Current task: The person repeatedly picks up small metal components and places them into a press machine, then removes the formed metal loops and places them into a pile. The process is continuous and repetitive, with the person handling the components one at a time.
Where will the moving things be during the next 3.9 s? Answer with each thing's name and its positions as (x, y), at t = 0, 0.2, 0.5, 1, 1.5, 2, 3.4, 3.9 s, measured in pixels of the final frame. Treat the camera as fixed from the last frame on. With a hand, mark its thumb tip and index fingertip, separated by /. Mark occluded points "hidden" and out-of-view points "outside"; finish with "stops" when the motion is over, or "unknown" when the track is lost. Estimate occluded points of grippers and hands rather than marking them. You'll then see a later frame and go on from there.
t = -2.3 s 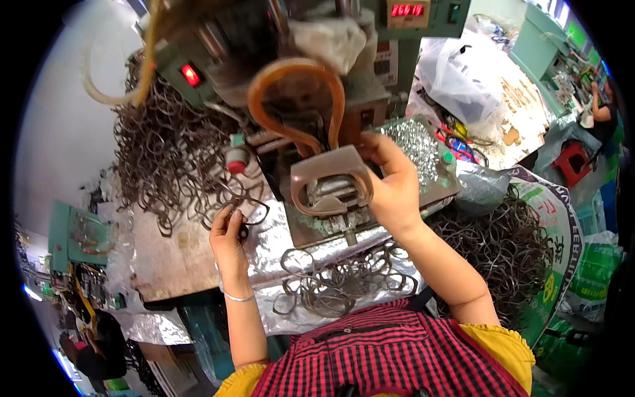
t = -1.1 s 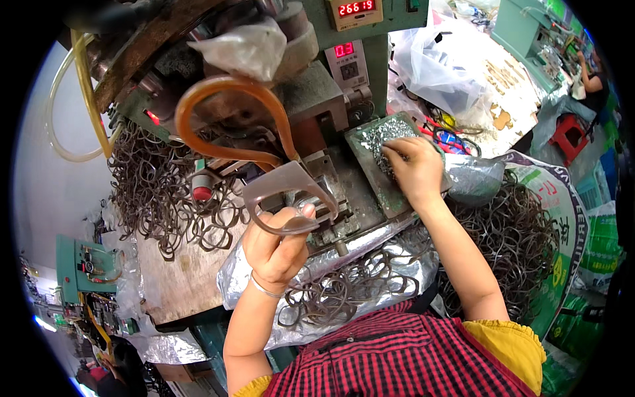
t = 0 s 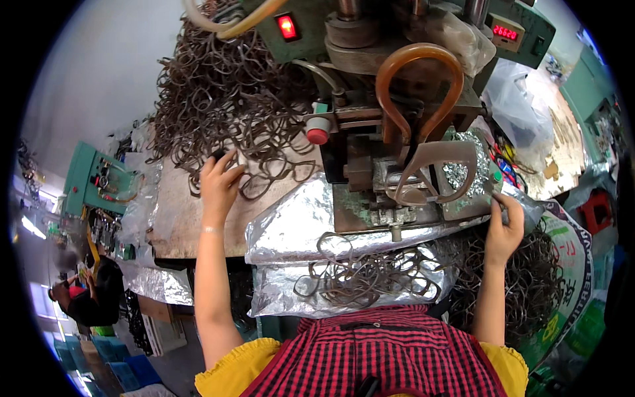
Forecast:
brown eyeglass frame: (437, 171) (437, 171) (437, 171) (410, 213) hidden hidden hidden hidden
brown eyeglass frame: hidden (236, 187) (276, 137) (253, 148) (383, 161) (397, 186) (385, 211) (381, 295)
brown eyeglass frame: hidden hidden hidden hidden (292, 177) (292, 177) (251, 173) (381, 169)
left hand: (238, 176)/(241, 166) (215, 186)/(213, 178) (277, 154)/(272, 140) (261, 173)/(256, 157) (379, 197)/(400, 192) (320, 227)/(322, 210) (256, 193)/(246, 173) (382, 194)/(397, 197)
right hand: (497, 202)/(499, 197) (507, 227)/(509, 220) (430, 155)/(437, 132) (406, 161)/(416, 125) (461, 172)/(466, 160) (459, 165)/(465, 160) (409, 165)/(417, 129) (461, 172)/(468, 157)

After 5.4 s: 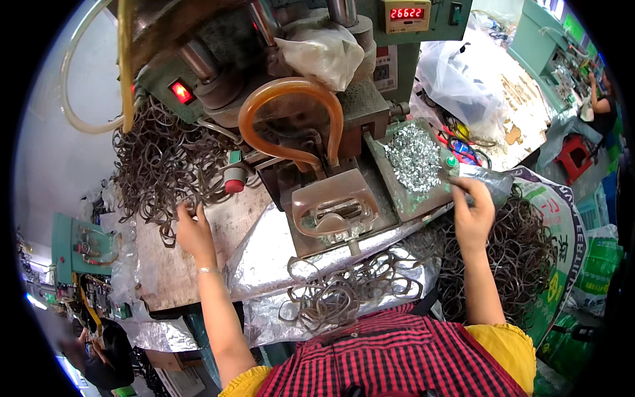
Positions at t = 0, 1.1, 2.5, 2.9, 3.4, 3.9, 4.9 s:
brown eyeglass frame: (193, 198) (311, 182) (361, 188) (361, 188) (361, 188) hidden hidden
brown eyeglass frame: hidden hidden hidden (204, 229) (191, 226) (307, 195) (370, 185)
left hand: (199, 205)/(189, 205) (317, 216)/(331, 207) (216, 227)/(208, 218) (206, 239)/(193, 225) (212, 243)/(206, 229) (316, 225)/(332, 221) (158, 231)/(155, 223)
right hand: (457, 190)/(456, 182) (413, 169)/(417, 160) (463, 192)/(463, 185) (357, 172)/(356, 153) (346, 205)/(350, 155) (424, 149)/(428, 144) (427, 160)/(426, 153)

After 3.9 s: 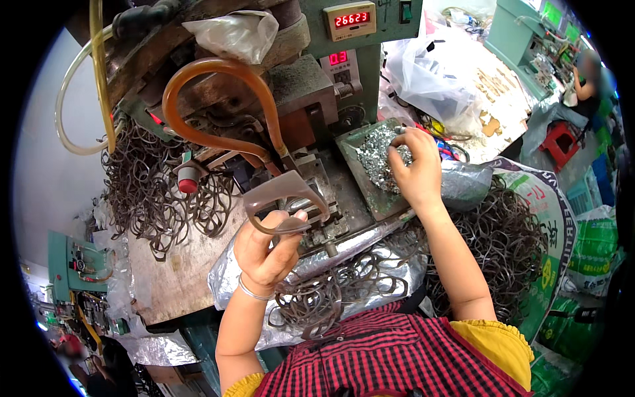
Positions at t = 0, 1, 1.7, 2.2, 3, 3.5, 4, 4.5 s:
brown eyeglass frame: (286, 201) (346, 187) (346, 187) (297, 211) hidden hidden hidden hidden
brown eyeglass frame: hidden hidden (189, 204) (189, 211) (288, 201) (302, 202) stops
left hand: (290, 228)/(302, 223) (147, 242)/(144, 235) (193, 219)/(188, 209) (240, 234)/(232, 228) (290, 223)/(300, 220) (154, 299)/(145, 292) (187, 203)/(186, 201) (177, 208)/(178, 207)
right hand: (396, 149)/(399, 143) (399, 159)/(398, 153) (390, 196)/(383, 186) (308, 185)/(312, 151) (380, 170)/(383, 162) (403, 143)/(400, 137) (421, 169)/(419, 162) (324, 181)/(324, 153)

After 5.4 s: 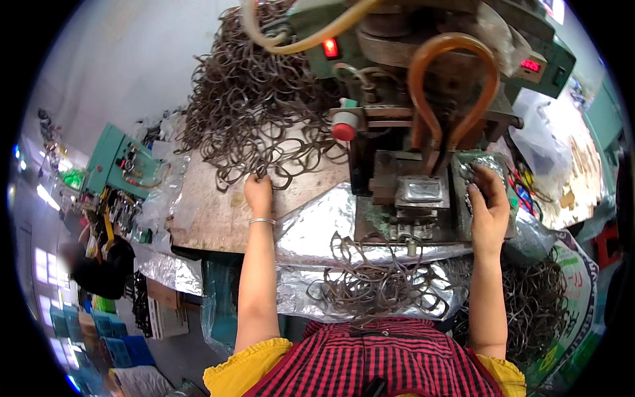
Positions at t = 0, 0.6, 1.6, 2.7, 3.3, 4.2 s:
brown eyeglass frame: (266, 171) (260, 172) (434, 195) (445, 196) (445, 196) hidden
brown eyeglass frame: hidden hidden hidden hidden (300, 162) (387, 179)
left hand: (268, 178)/(264, 177) (259, 176)/(254, 174) (402, 209)/(416, 210) (241, 169)/(240, 163) (297, 172)/(294, 162) (395, 209)/(418, 207)
right hand: (472, 191)/(476, 167) (481, 196)/(478, 185) (483, 193)/(486, 190) (497, 185)/(496, 179) (449, 186)/(455, 167) (479, 194)/(486, 189)

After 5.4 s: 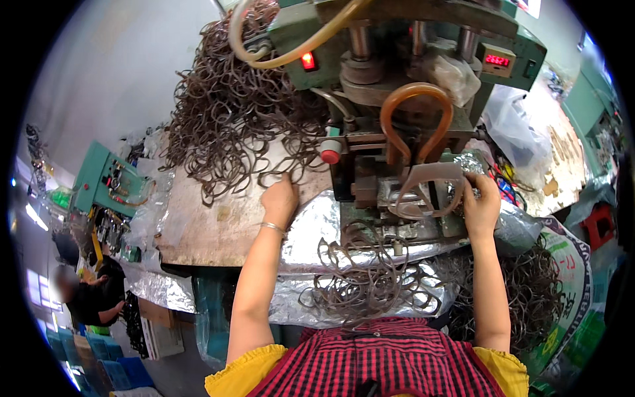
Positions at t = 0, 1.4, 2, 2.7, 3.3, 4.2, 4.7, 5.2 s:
brown eyeglass frame: (281, 173) (369, 176) (396, 182) (424, 190) (424, 190) hidden hidden hidden
brown eyeglass frame: hidden hidden hidden hidden (280, 171) (392, 173) (390, 192) (397, 199)
left hand: (293, 184)/(286, 180) (371, 213)/(394, 201) (384, 220)/(396, 216) (268, 161)/(259, 162) (272, 181)/(271, 169) (381, 210)/(404, 200) (382, 214)/(398, 212) (252, 154)/(254, 144)
right hand: (469, 182)/(471, 179) (457, 190)/(464, 177) (461, 189)/(467, 185) (465, 181)/(467, 181) (440, 190)/(438, 177) (465, 198)/(471, 190) (470, 182)/(473, 177) (467, 187)/(468, 181)

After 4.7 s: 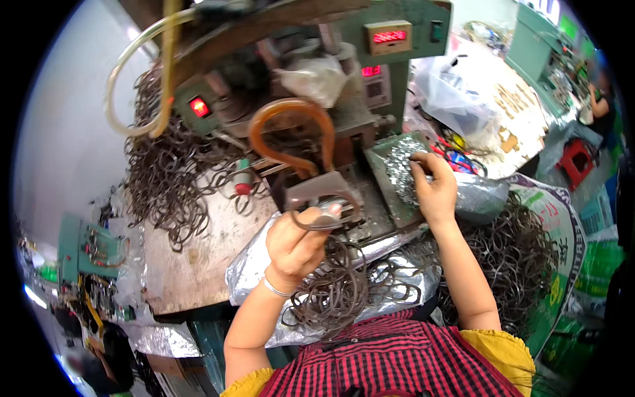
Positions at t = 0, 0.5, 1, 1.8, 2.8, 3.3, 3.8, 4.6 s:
brown eyeglass frame: hidden hidden (221, 190) (219, 202) (344, 198) (344, 198) (344, 198) (326, 193)
brown eyeglass frame: hidden hidden hidden hidden hidden hidden (206, 228) (209, 211)
left hand: (321, 223)/(333, 218) (202, 192)/(201, 181) (231, 207)/(230, 200) (243, 220)/(233, 199) (250, 243)/(246, 234) (243, 195)/(244, 182) (220, 226)/(203, 218) (223, 222)/(213, 207)
right hand: (415, 165)/(417, 160) (412, 172)/(412, 165) (426, 200)/(423, 189) (351, 203)/(350, 165) (434, 174)/(434, 168) (433, 183)/(433, 177) (431, 210)/(431, 199) (346, 185)/(352, 155)

